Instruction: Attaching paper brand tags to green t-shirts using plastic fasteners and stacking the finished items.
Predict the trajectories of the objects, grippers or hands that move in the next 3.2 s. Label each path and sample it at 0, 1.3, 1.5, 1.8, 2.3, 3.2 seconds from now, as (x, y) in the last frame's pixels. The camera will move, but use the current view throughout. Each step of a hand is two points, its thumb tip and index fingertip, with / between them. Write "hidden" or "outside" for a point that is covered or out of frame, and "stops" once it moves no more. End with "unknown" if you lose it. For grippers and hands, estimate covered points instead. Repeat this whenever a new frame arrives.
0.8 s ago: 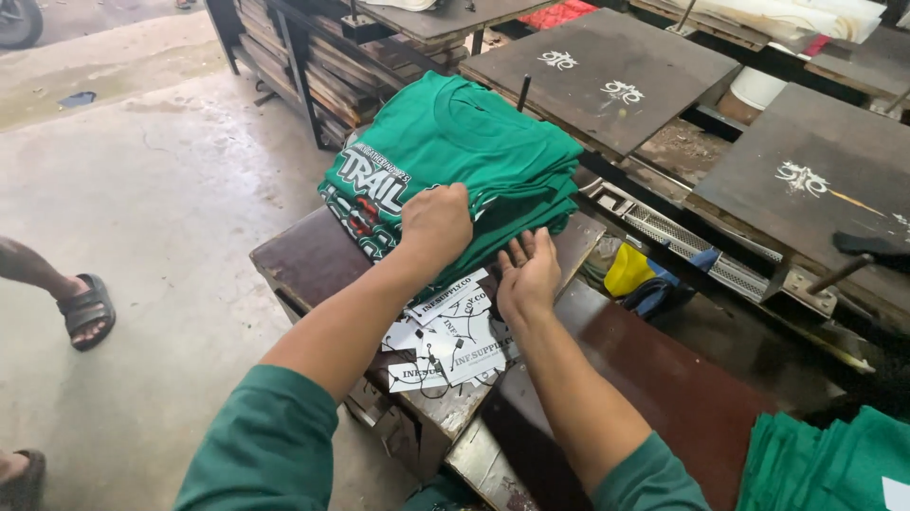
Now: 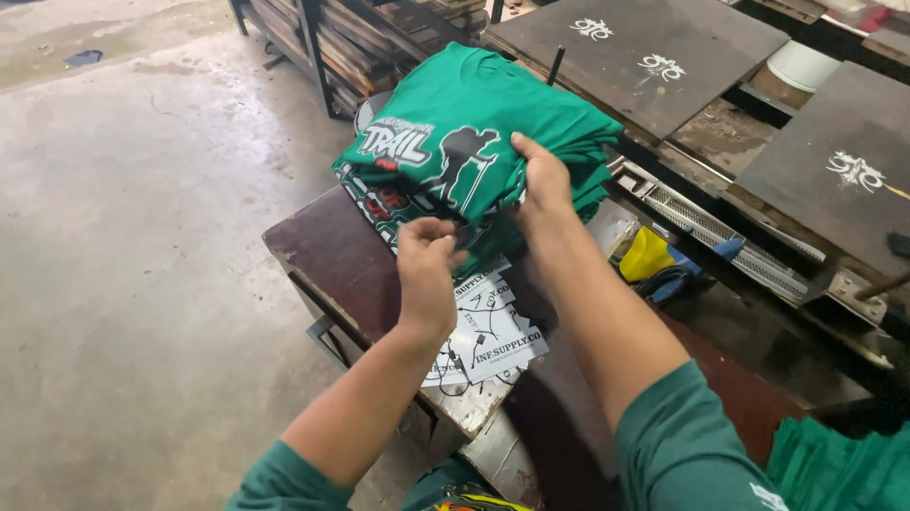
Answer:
small stack of folded green t-shirts: (476, 128) (657, 421) (649, 425) (657, 431) stops
left hand: (454, 240)/(447, 215) (570, 372)/(596, 384) (542, 365)/(571, 381) (564, 435)/(542, 369) (613, 426)/(598, 377) (581, 374)/(570, 381)
right hand: (506, 138)/(505, 143) (711, 510)/(715, 487) (700, 506)/(729, 485) (704, 495)/(780, 488) (662, 464)/(691, 431) (573, 350)/(570, 337)

